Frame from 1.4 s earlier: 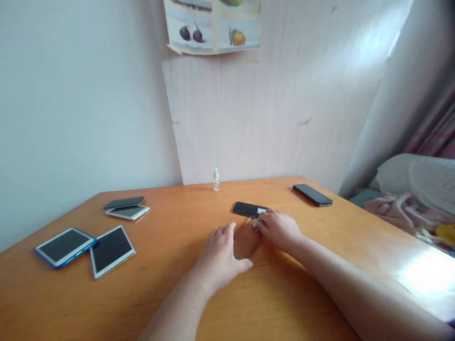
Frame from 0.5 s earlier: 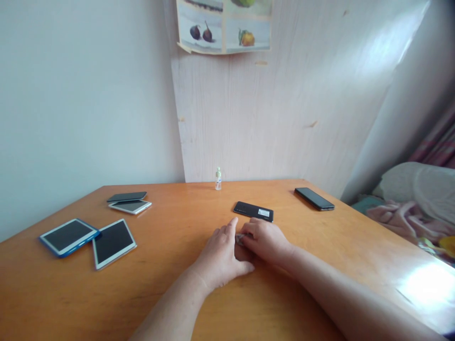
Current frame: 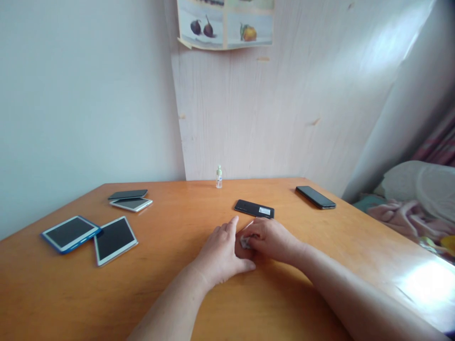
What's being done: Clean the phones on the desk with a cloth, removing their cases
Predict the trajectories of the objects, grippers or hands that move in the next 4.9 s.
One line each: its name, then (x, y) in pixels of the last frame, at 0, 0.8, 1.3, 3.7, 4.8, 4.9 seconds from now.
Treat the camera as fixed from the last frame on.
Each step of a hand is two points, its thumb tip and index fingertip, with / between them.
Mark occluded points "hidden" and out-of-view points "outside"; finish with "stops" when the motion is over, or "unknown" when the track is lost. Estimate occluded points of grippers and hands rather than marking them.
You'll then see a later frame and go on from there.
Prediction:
clear phone case: (245, 242) (247, 241) (244, 241) (225, 220) (234, 233) (236, 233)
black phone with white sticker: (255, 209) (255, 209) (255, 209) (255, 207) (239, 224) (241, 224)
small grey patterned cloth: (245, 242) (261, 241) hidden (280, 230) stops
left hand: (253, 268)/(237, 219) (253, 268)/(238, 220) (251, 266)/(240, 221) (223, 225)/(220, 218) (240, 241)/(238, 228) (242, 243)/(239, 229)
right hand: (253, 240)/(246, 242) (268, 237)/(267, 239) unknown

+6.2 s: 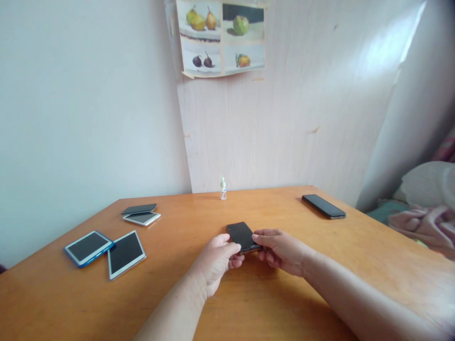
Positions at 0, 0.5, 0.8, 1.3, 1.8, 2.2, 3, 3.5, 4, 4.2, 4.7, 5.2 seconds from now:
clear phone case: (242, 240) (243, 239) (241, 231) (238, 245) (253, 265) (253, 265) (249, 236) (240, 229) (263, 201) (292, 188) (323, 198) (319, 198)
black phone with white sticker: (242, 237) (243, 237) (241, 230) (238, 245) (253, 265) (253, 265) (249, 236) (240, 229) (263, 200) (292, 187) (323, 197) (319, 198)
left hand: (245, 246)/(243, 240) (243, 250)/(240, 236) (238, 242)/(232, 228) (227, 225)/(228, 226) (242, 231)/(244, 225) (242, 230)/(247, 226) (250, 240)/(248, 240) (244, 237)/(242, 236) (245, 238)/(239, 233) (247, 243)/(243, 241) (246, 246)/(245, 249) (244, 247)/(242, 251)
right hand: (253, 237)/(250, 242) (252, 241)/(257, 248) (251, 237)/(251, 240) (249, 246)/(246, 246) (256, 227)/(253, 233) (256, 225)/(253, 231) (255, 227)/(257, 239) (237, 261)/(246, 219) (272, 208)/(279, 198) (296, 196)/(310, 185) (324, 204)/(338, 193) (319, 205)/(330, 195)

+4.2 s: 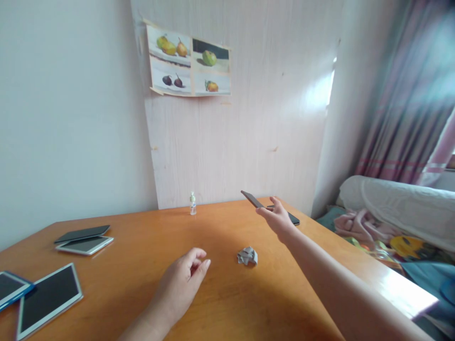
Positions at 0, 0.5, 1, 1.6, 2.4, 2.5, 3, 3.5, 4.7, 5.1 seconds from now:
clear phone case: (255, 202) (283, 210) (280, 210) (279, 211) hidden hidden hidden hidden (328, 279) (328, 279)
black phone with white sticker: (255, 201) (283, 209) (280, 210) (279, 211) hidden hidden hidden hidden (328, 278) (328, 278)
left hand: (210, 263)/(207, 260) (209, 266)/(209, 270) (208, 267)/(206, 272) (208, 267)/(207, 273) (146, 286)/(160, 278) outside unknown
right hand: (258, 210)/(270, 198) (283, 215)/(294, 204) (281, 216)/(289, 206) (279, 214)/(287, 204) outside outside unknown

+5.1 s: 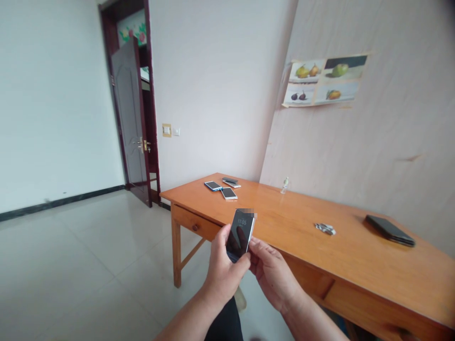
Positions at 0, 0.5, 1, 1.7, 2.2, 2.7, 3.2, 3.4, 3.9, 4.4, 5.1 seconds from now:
silver-edged smartphone: (240, 237) (243, 240) (240, 247) (236, 247) (235, 237) (245, 216) (252, 223) (257, 225) (275, 210) (287, 201) (289, 193)
white charging cable: hidden hidden (224, 314) (221, 311) (220, 304) (227, 280) (238, 291) (239, 291) (254, 266) (273, 232) (278, 221)
left hand: (246, 253)/(231, 226) (248, 255)/(229, 227) (229, 239)/(234, 237) (227, 241)/(228, 238) (226, 232)/(227, 230) (235, 211)/(235, 211) (237, 215)/(247, 217) (238, 215)/(244, 215) (255, 233)/(256, 237) (274, 226)/(276, 236) (275, 219)/(278, 229)
right hand: (253, 243)/(244, 236) (252, 246)/(245, 240) (255, 244)/(246, 241) (237, 263)/(239, 245) (256, 234)/(237, 238) (269, 210)/(241, 210) (272, 215)/(243, 220) (274, 215)/(245, 218) (295, 202)/(265, 201) (307, 195)/(273, 193) (308, 185)/(277, 185)

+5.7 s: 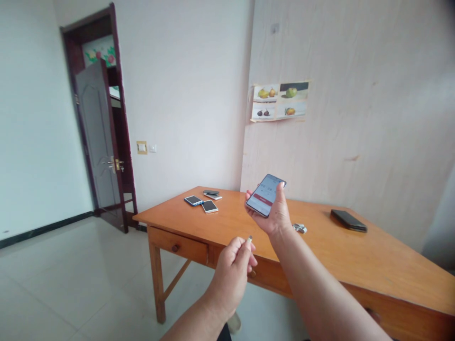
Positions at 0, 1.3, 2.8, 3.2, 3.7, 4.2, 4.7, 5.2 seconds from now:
silver-edged smartphone: (266, 195) (154, 212) (88, 261) (174, 231) (217, 232) (223, 236) (220, 235) (189, 245)
white charging cable: (250, 242) (69, 301) outside outside stops
left hand: (251, 239)/(253, 251) (95, 234)/(101, 234) outside (157, 252)/(176, 256) (204, 247)/(213, 251) unknown
right hand: (281, 185)/(259, 189) (162, 197)/(145, 209) (102, 238)/(79, 257) (183, 219)/(159, 238) (233, 209)/(220, 214) (236, 214)/(226, 218) (233, 213)/(223, 216) (226, 220)/(223, 223)

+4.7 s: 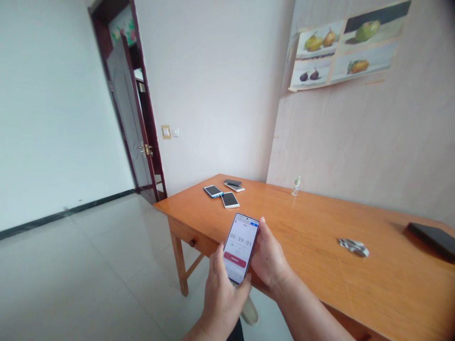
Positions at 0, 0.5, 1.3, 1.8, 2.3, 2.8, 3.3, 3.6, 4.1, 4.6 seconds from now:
silver-edged smartphone: (240, 249) (202, 252) (77, 337) outside outside outside outside outside outside hidden
left hand: (243, 274)/(224, 245) (208, 271)/(187, 249) outside outside outside outside outside outside (160, 286)/(145, 277) (241, 238)/(235, 220)
right hand: (258, 219)/(245, 221) (249, 226)/(245, 227) (202, 236)/(203, 235) (145, 284)/(148, 290) (124, 315)/(126, 319) (136, 308)/(137, 315) (155, 301)/(158, 305) (162, 296)/(163, 300) (194, 258)/(193, 267) (290, 224)/(290, 239)

